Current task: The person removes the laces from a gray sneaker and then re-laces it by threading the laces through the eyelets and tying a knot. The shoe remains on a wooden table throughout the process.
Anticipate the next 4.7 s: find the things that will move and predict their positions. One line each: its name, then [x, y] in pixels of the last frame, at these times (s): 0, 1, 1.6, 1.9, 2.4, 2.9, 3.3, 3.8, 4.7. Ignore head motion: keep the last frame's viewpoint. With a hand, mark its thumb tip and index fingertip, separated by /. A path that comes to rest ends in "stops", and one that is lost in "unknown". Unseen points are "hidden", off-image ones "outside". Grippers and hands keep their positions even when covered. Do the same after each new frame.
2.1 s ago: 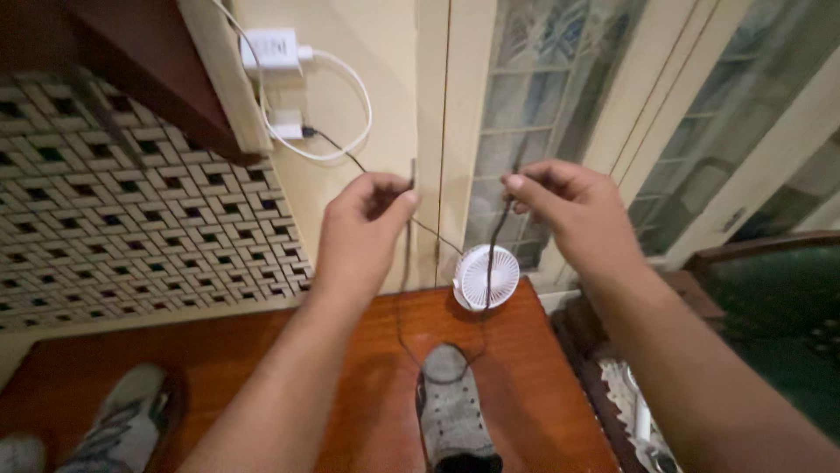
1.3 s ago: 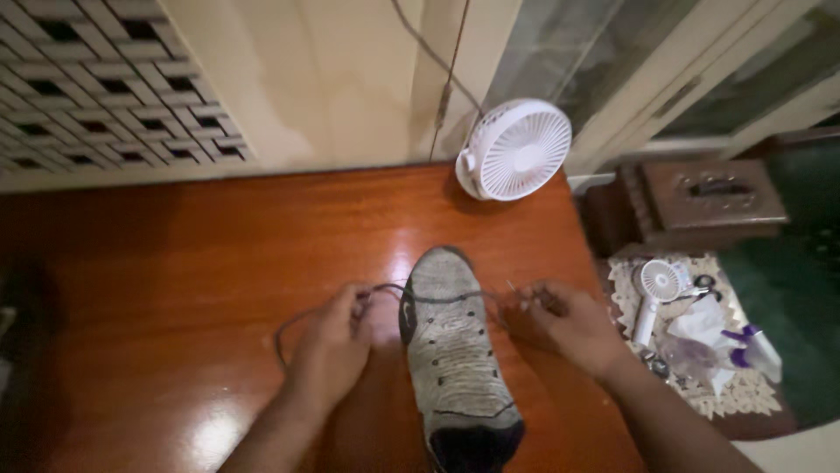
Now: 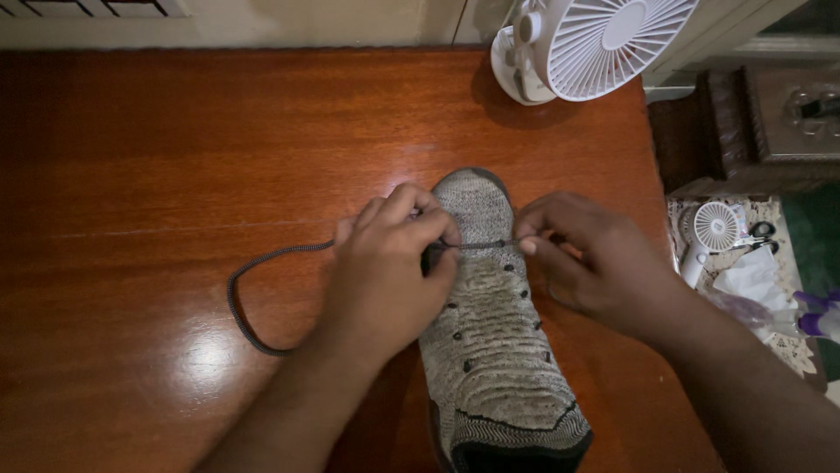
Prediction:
dark gray shoelace: [470, 244] [415, 230] [437, 240] [487, 240] [503, 235] [511, 236] [512, 235] [521, 235] [529, 234]
left hand: [454, 261]/[450, 248] [368, 317]/[345, 277] [399, 266]/[395, 257] [466, 242]/[457, 233] [482, 240]/[481, 234] [486, 251]/[483, 248] [487, 254]/[485, 252] [501, 270]/[507, 255] [509, 285]/[505, 270]
right hand: [524, 250]/[523, 241] [584, 287]/[575, 282] [542, 282]/[532, 265] [535, 270]/[519, 259] [546, 288]/[529, 274] [546, 293]/[530, 278] [544, 294]/[528, 274] [533, 289]/[522, 271] [532, 279]/[525, 272]

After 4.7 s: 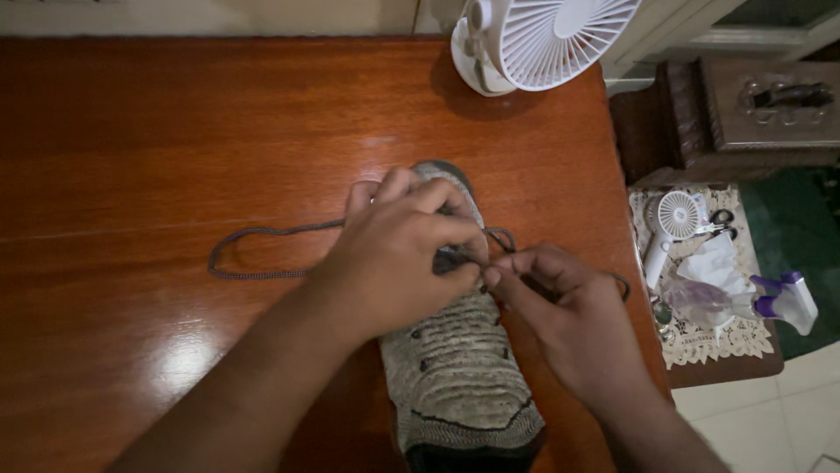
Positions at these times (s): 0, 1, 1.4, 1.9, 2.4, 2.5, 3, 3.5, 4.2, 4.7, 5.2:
dark gray shoelace: [495, 234] [505, 241] [511, 251] [473, 264] [500, 245] [503, 245] [507, 258] stops
left hand: [475, 286]/[471, 271] [466, 276]/[464, 259] [467, 275]/[470, 260] [468, 288]/[469, 264] [461, 287]/[471, 226] [461, 288]/[469, 220] [427, 188]/[449, 178] [422, 179]/[450, 181] [415, 167]/[445, 182] [415, 171]/[442, 178] [415, 174]/[438, 180]
right hand: [499, 279]/[492, 272] [545, 307]/[532, 310] [573, 335]/[568, 321] [496, 287]/[495, 270] [537, 308]/[532, 308] [541, 316]/[538, 315] [613, 359]/[608, 331] [583, 345]/[578, 318] [545, 325]/[541, 322] [589, 371]/[589, 356] [634, 418]/[627, 394]

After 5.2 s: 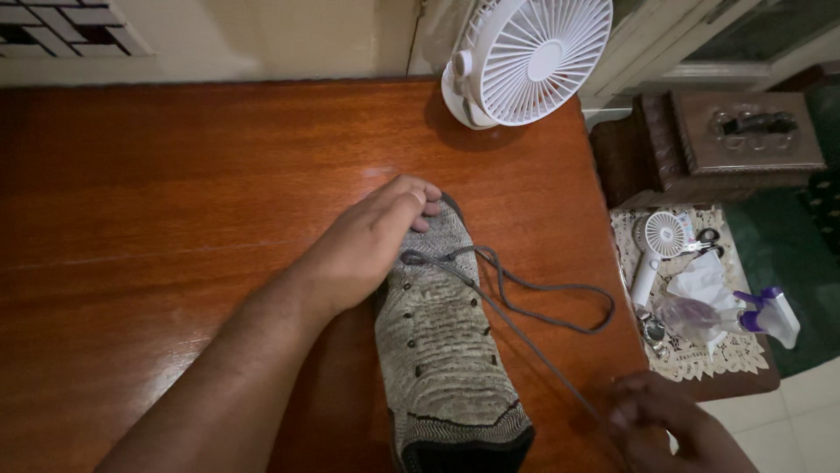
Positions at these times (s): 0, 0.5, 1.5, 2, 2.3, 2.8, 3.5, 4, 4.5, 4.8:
dark gray shoelace: [499, 273] [498, 272] [468, 273] [474, 251] [475, 245] [471, 243] [474, 252] [443, 262] [436, 265] [425, 268]
gray knit sneaker: [445, 335] [445, 336] [448, 335] [449, 335] [451, 336] [452, 339] [448, 343] [456, 345] stops
left hand: [410, 197]/[432, 203] [415, 201]/[432, 200] [430, 299]/[406, 226] [430, 301]/[406, 229] [435, 302]/[410, 228] [435, 305]/[410, 229] [422, 310]/[384, 257] [412, 313]/[399, 296] [412, 300]/[402, 283] [408, 302]/[402, 288]
right hand: [634, 432]/[626, 407] [640, 435]/[646, 413] [553, 280]/[537, 280] outside outside outside [502, 190]/[480, 179] [478, 267]/[468, 256] [463, 269]/[448, 256] [444, 284]/[430, 267]

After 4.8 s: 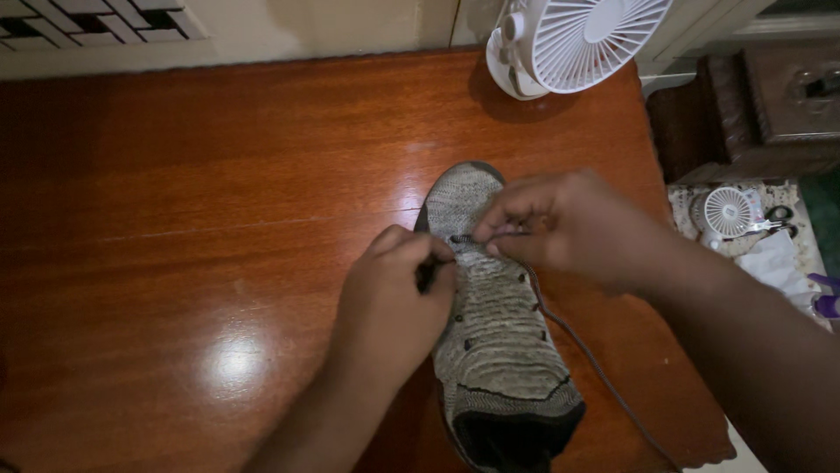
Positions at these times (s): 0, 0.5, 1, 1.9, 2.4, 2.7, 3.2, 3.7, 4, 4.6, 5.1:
dark gray shoelace: [470, 239] [484, 241] [459, 245] [451, 255] [450, 257] [455, 261] [452, 261] [456, 263] [453, 261] [452, 259] [453, 268]
left hand: [452, 273]/[446, 259] [457, 267]/[448, 258] [446, 268]/[442, 260] [444, 265]/[439, 261] [445, 265]/[439, 256] [449, 276]/[443, 267] [450, 275]/[441, 276] [446, 269]/[441, 269] [447, 267]/[441, 267] [449, 276]/[440, 262] [442, 273]/[435, 270]
right hand: [489, 255]/[475, 238] [512, 214]/[498, 206] [475, 257]/[470, 246] [467, 266]/[466, 251] [466, 266]/[461, 251] [468, 263]/[468, 254] [459, 269]/[457, 261] [468, 269]/[465, 257] [477, 264]/[460, 252] [462, 270]/[460, 264] [471, 269]/[463, 259]

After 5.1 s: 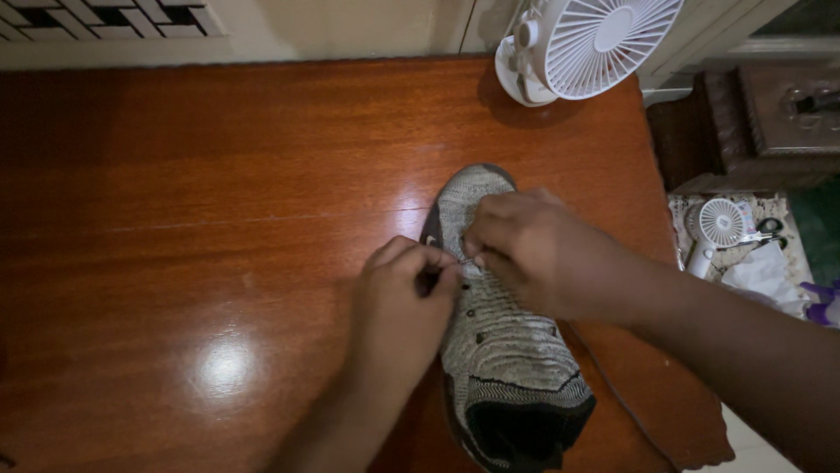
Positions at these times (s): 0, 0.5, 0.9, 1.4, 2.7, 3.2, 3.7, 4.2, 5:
dark gray shoelace: [466, 264] [469, 253] [468, 244] [460, 254] [494, 251] [470, 260] [456, 263] [447, 270] [488, 248]
left hand: [454, 269]/[447, 267] [466, 264]/[448, 266] [465, 263]/[449, 263] [444, 262]/[441, 252] [438, 278]/[437, 281] [448, 267]/[443, 262] [444, 262]/[438, 265] [419, 278]/[418, 288] [457, 282]/[445, 258]
right hand: [484, 265]/[476, 255] [486, 268]/[480, 252] [488, 266]/[479, 248] [474, 262]/[472, 261] [534, 297]/[552, 317] [475, 281]/[462, 259] [470, 276]/[466, 257] [468, 272]/[467, 257] [500, 267]/[486, 235]

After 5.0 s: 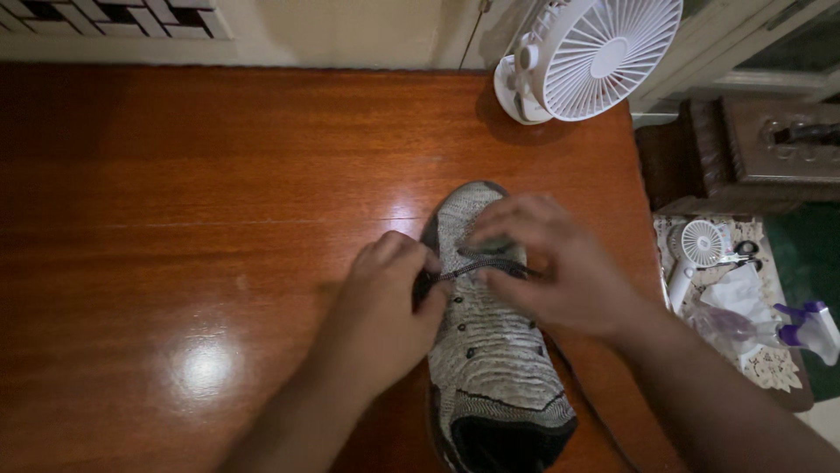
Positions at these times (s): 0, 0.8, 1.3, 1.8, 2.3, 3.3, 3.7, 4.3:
dark gray shoelace: [479, 264] [478, 269] [448, 281] [491, 265] [474, 267] [448, 283] [475, 268] [471, 270]
left hand: [448, 296]/[437, 271] [434, 283]/[424, 288] [309, 339]/[311, 340] [381, 302]/[375, 272] [440, 283]/[429, 275] [303, 365]/[295, 366] [398, 302]/[384, 277] [441, 281]/[431, 278]
right hand: [490, 284]/[478, 251] [460, 291]/[461, 272] [464, 294]/[463, 276] [588, 214]/[589, 173] [464, 288]/[459, 267] [470, 295]/[466, 274] [537, 265]/[527, 225] [466, 290]/[471, 274]

